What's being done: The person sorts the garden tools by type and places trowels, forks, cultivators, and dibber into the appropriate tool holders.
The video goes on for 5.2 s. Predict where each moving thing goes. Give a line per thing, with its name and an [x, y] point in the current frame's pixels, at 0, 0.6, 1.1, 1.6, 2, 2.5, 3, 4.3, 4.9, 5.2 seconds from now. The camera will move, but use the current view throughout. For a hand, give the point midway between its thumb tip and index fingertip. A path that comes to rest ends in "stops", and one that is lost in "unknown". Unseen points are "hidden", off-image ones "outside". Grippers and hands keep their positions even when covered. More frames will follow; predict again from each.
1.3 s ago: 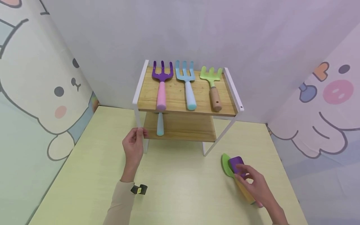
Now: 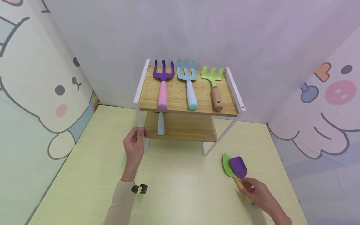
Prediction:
green trowel with yellow handle: [236, 178] [235, 179] [229, 184] [226, 185] [223, 184] [221, 182] [219, 178] [213, 161] [209, 152] [207, 145]
right hand: [243, 188] [239, 191] [236, 194] [232, 197] [231, 196] [229, 195] [227, 191] [217, 176] [212, 165] [208, 159]

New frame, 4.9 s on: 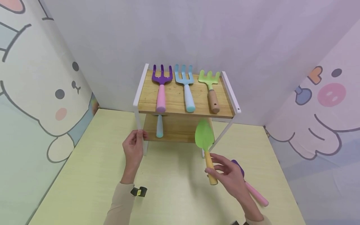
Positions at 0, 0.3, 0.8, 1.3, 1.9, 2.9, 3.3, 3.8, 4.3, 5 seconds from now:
green trowel with yellow handle: [207, 153] [205, 146] [201, 139] [198, 132] [192, 126] [185, 121] [182, 120] stops
right hand: [210, 166] [206, 160] [201, 150] [198, 140] [193, 132] [184, 125] [182, 122] [182, 121] [183, 123] [183, 124]

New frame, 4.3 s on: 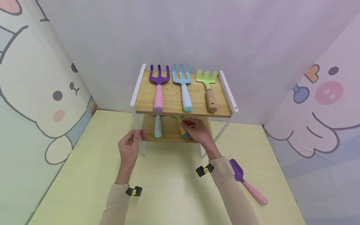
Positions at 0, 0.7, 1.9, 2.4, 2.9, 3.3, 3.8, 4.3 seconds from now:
right hand: [181, 122] [181, 124] [199, 142] [209, 154] [216, 162] [222, 167] [230, 172] [240, 179]

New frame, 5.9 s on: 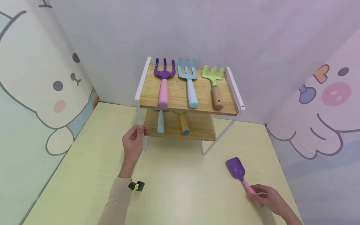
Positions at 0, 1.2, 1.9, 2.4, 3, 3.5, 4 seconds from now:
purple shovel with pink handle: [242, 181] [238, 178] [235, 176] [230, 173] [223, 169] [217, 164] [218, 156]
right hand: [252, 195] [246, 195] [242, 193] [239, 192] [231, 188] [224, 181] [220, 173]

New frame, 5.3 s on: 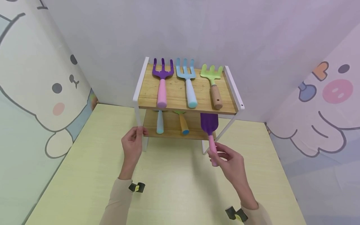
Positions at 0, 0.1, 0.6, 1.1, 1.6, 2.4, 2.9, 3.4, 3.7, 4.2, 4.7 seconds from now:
purple shovel with pink handle: [210, 136] [210, 135] [206, 129] [203, 124] [202, 122] [200, 119] stops
right hand: [212, 150] [211, 149] [207, 141] [203, 136] [200, 133] [198, 130] [198, 126] [198, 123] [199, 121] [201, 123] [204, 131]

